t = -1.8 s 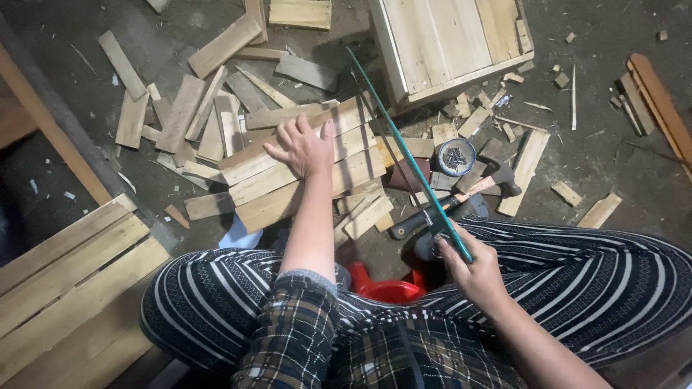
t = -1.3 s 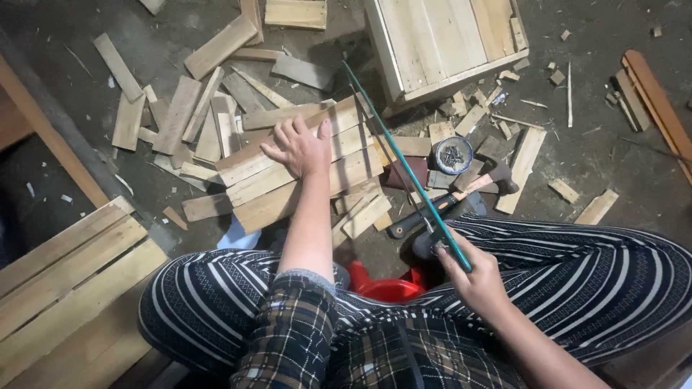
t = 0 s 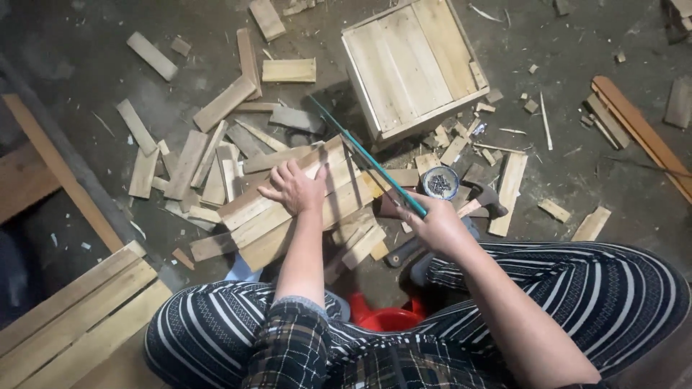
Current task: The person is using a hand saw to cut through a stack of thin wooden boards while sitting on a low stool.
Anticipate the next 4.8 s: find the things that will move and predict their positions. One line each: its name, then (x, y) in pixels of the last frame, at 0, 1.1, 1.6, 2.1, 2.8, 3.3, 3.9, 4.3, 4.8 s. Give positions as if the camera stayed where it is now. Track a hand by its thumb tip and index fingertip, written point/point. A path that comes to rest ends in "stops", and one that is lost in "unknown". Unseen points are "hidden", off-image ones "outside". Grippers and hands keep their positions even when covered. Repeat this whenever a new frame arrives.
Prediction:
teal-framed hacksaw: (371, 161) (351, 146) (392, 200) (341, 136) (356, 143) (404, 209) (352, 141) (348, 135) (358, 137)
right hand: (403, 218)/(400, 199) (374, 210)/(377, 190) (429, 275)/(426, 247) (368, 195)/(366, 175) (372, 206)/(374, 189) (438, 287)/(435, 261) (370, 201)/(372, 193) (363, 194)/(367, 189) (367, 195)/(370, 183)

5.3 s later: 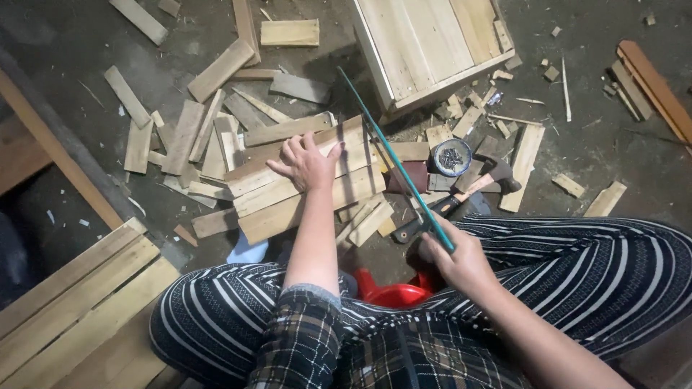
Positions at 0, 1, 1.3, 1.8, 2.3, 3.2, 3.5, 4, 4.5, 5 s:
teal-framed hacksaw: (398, 164) (364, 120) (374, 120) (409, 175) (404, 158) (365, 106) (390, 151) (412, 179) (356, 89) (370, 119)
right hand: (423, 242)/(425, 213) (384, 195)/(387, 171) (387, 193)/(392, 171) (435, 254)/(437, 228) (436, 231)/(434, 206) (378, 180)/(380, 167) (411, 228)/(413, 203) (443, 263)/(443, 233) (375, 143)/(374, 131) (388, 194)/(390, 173)

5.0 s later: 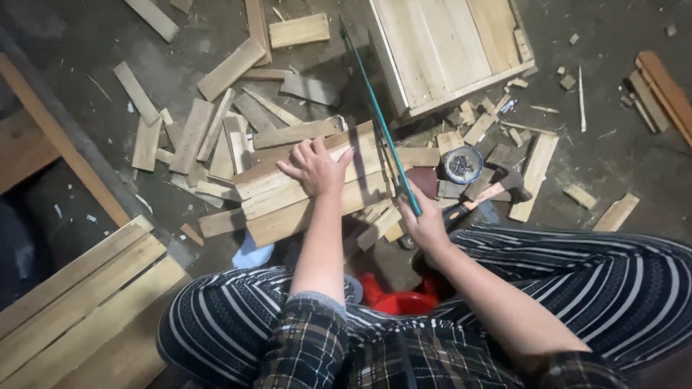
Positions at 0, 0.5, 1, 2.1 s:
teal-framed hacksaw: (383, 124) (430, 194) (374, 102) (383, 137)
right hand: (398, 200)/(401, 180) (464, 278)/(461, 246) (390, 163)/(392, 151) (401, 202)/(402, 183)

